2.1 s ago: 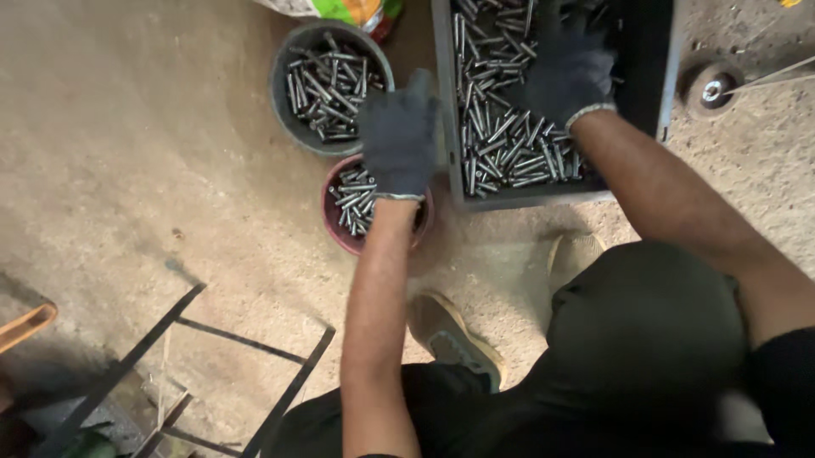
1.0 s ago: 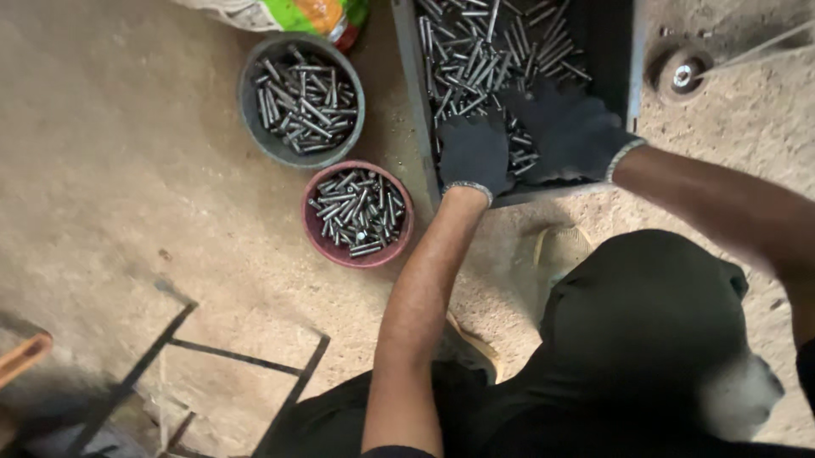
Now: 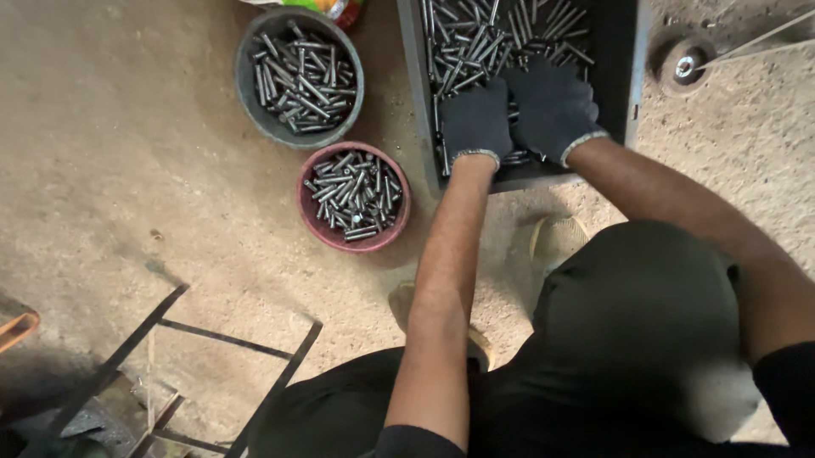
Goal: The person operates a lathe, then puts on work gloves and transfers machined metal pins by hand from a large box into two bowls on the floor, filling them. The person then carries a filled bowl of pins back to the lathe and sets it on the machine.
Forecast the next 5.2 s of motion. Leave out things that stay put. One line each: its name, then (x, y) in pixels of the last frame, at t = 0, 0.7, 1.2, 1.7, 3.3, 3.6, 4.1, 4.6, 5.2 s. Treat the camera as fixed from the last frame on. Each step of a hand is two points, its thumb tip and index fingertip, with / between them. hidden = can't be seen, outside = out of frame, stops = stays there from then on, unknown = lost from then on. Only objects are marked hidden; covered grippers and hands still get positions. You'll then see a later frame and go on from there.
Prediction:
handful of metal pins: hidden (518, 121) (531, 100) (505, 66) hidden hidden hidden hidden hidden
left hand: (494, 109)/(494, 94) (506, 120)/(506, 95) (522, 120)/(516, 86) (499, 88)/(483, 44) (335, 71)/(268, 38) (477, 142)/(467, 88) (480, 111)/(488, 74) (486, 107)/(488, 95) (496, 114)/(498, 109)
right hand: (506, 107)/(501, 77) (513, 125)/(508, 87) (522, 121)/(522, 77) (506, 101)/(498, 47) (422, 65)/(419, 19) (493, 155)/(491, 136) (506, 154)/(498, 57) (498, 136)/(499, 69) (504, 138)/(498, 91)

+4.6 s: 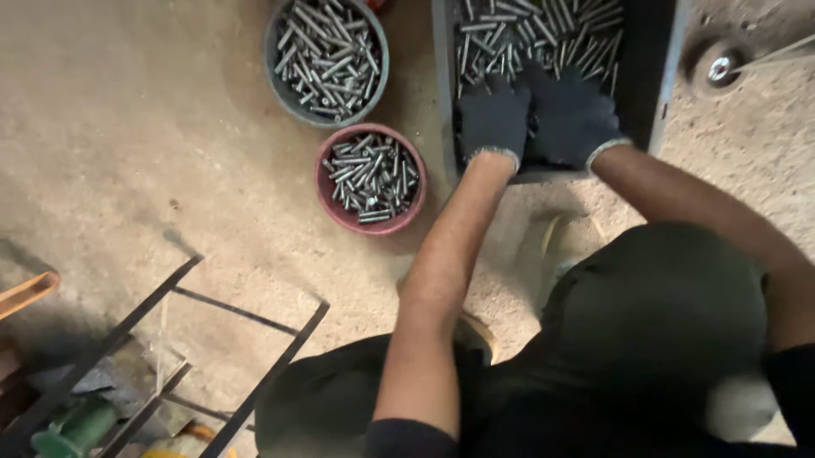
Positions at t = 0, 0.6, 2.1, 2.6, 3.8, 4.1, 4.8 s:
handful of metal pins: hidden (543, 121) (533, 91) (362, 162) hidden hidden hidden
left hand: (513, 100)/(516, 88) (522, 108)/(525, 104) (525, 99)/(522, 88) (368, 187)/(350, 160) (403, 189)/(354, 159) (377, 160)/(333, 133) (527, 114)/(507, 55)
right hand: (523, 130)/(530, 61) (528, 133)/(527, 84) (528, 103)/(520, 77) (362, 187)/(348, 138) (481, 163)/(478, 140) (534, 131)/(546, 119) (516, 105)/outside

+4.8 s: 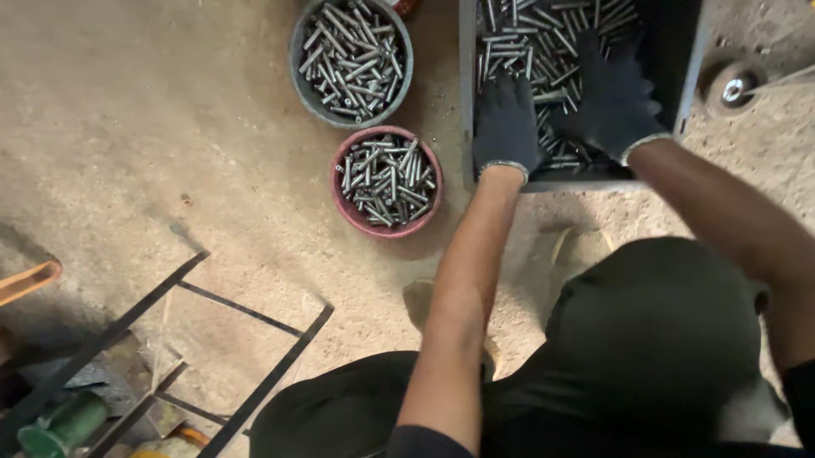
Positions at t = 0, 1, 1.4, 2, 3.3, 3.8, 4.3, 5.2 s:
handful of metal pins: hidden (562, 115) (556, 113) (505, 95) hidden hidden hidden hidden
left hand: (543, 128)/(527, 71) (537, 110)/(529, 100) (532, 109)/(532, 104) (510, 114)/(500, 89) unknown
right hand: (535, 119)/(575, 12) (557, 116)/(560, 82) (545, 113)/(558, 87) (525, 97)/(511, 79) (512, 8)/outside unknown

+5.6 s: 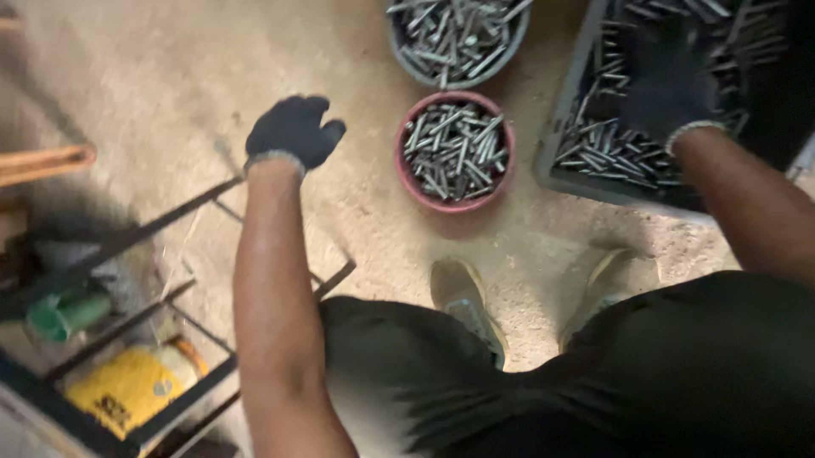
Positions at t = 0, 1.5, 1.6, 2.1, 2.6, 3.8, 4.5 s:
red plastic bowl: (453, 150) (453, 150) (453, 150) (454, 148) (435, 159) (417, 294) hidden
handful of metal pins: hidden (494, 136) (434, 173) hidden hidden hidden hidden
left hand: (341, 124)/(327, 106) (343, 104)/(328, 94) (357, 83)/(342, 77) (396, 132)/(403, 120) (405, 126)/(396, 119) (296, 275)/(356, 280) unknown
right hand: (582, 104)/(621, 22) (506, 159)/(483, 122) (453, 180)/(429, 152) (449, 166)/(440, 147) (423, 179)/(398, 144) (356, 236)/(373, 223) unknown

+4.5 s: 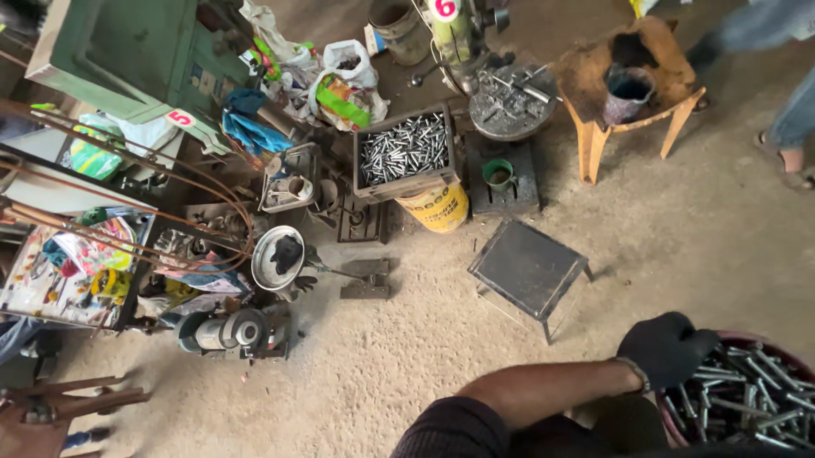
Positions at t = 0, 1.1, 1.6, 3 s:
red plastic bowl: (745, 407) outside outside hidden
left hand: (716, 337)/(691, 343) outside outside outside
right hand: (712, 356)/(704, 343) outside outside unknown

